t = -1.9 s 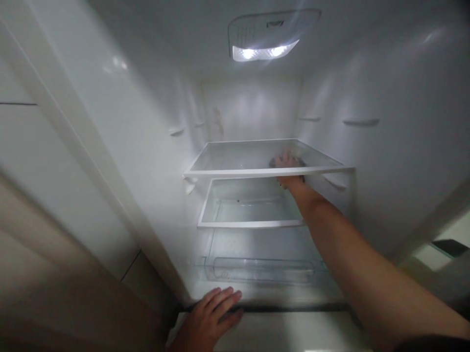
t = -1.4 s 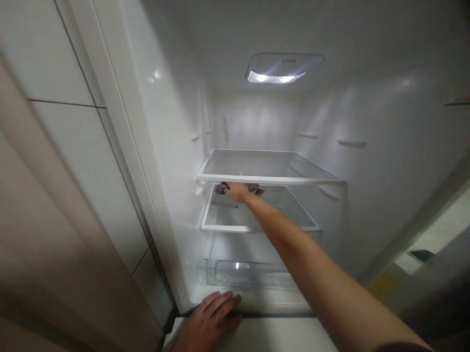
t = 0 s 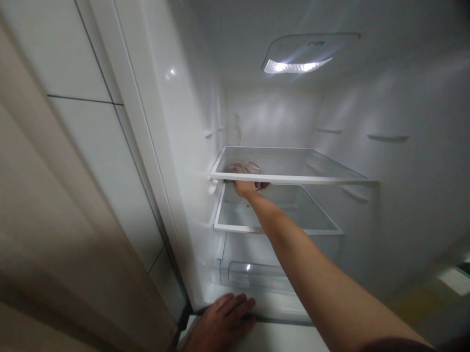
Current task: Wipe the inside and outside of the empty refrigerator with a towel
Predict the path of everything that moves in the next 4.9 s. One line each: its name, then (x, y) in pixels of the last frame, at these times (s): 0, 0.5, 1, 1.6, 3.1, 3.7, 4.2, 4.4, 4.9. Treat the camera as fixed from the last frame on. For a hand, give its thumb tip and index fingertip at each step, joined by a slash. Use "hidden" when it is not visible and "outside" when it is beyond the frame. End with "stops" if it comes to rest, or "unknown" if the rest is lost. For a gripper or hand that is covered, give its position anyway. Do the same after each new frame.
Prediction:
brown and beige patterned towel: (248, 175) (277, 184) (289, 219) (265, 190) (272, 193) (251, 210) (295, 206) (296, 198) (287, 206)
left hand: (236, 326)/(253, 320) outside/(254, 322) (238, 347)/(261, 328) (237, 335)/(257, 322) outside/(256, 323) (239, 348)/(259, 325) stops
right hand: (237, 181)/(234, 168) (268, 186)/(265, 180) (273, 221)/(268, 217) (248, 191)/(248, 185) (255, 192)/(255, 187) (232, 216)/(229, 207) (277, 204)/(275, 197) (278, 196)/(277, 192) (270, 209)/(264, 203)

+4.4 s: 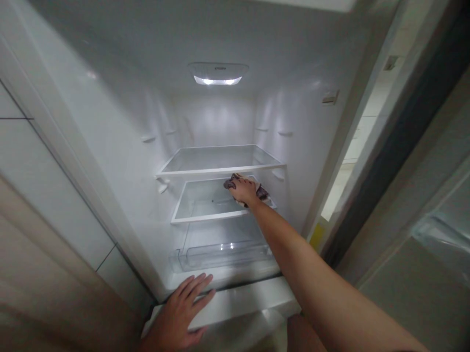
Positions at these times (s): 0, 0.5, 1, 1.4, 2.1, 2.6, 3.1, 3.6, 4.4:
brown and beige patterned towel: (246, 187) (237, 194) (232, 201) (239, 188) (204, 195) (233, 205) (237, 197) (214, 193) (243, 189)
right hand: (231, 187)/(232, 184) (223, 199)/(220, 195) (209, 217)/(210, 202) (217, 191)/(221, 185) (183, 205)/(182, 199) (216, 223)/(212, 208) (215, 200)/(216, 196) (190, 197)/(191, 193) (222, 189)/(225, 186)

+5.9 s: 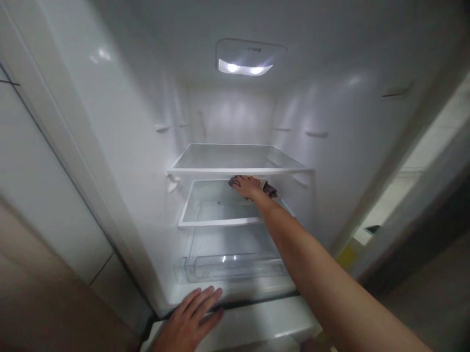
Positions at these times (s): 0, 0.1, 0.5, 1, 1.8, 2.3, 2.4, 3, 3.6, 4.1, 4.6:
brown and beige patterned towel: hidden (241, 184) (224, 178) (233, 165) (260, 223) (319, 349) outside hidden hidden outside outside
left hand: (214, 339)/(224, 310) (212, 323)/(223, 310) (215, 323)/(223, 310) (211, 319)/(222, 311) (208, 342)/(224, 309) (226, 337)/(224, 323) (239, 328)/(236, 330) unknown

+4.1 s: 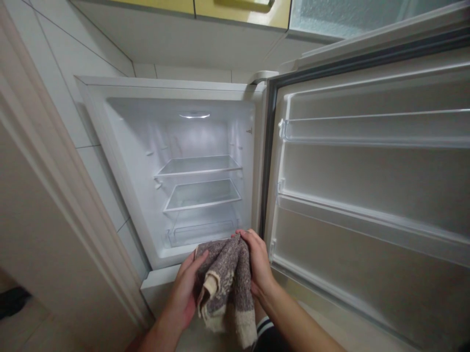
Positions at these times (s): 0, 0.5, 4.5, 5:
brown and beige patterned towel: (225, 284) (210, 259) (80, 75) (144, 230)
left hand: (211, 251)/(209, 245) (200, 232)/(198, 229) unknown
right hand: (240, 232)/(239, 237) (219, 219)/(227, 216) (75, 98)/(48, 74) (138, 245)/(137, 248)

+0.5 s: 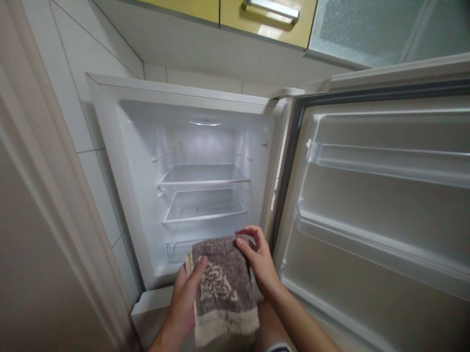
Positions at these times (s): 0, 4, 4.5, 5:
brown and beige patterned towel: (222, 288) (94, 74) (141, 244) (173, 271)
right hand: (234, 241)/(239, 235) (86, 98)/(57, 69) (134, 263)/(132, 265) (170, 288)/(174, 289)

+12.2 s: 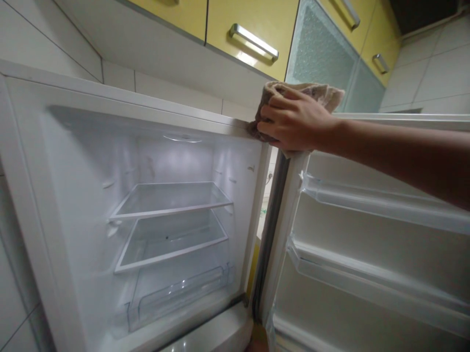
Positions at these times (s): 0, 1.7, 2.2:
brown and beige patterned towel: (294, 108) hidden (250, 289)

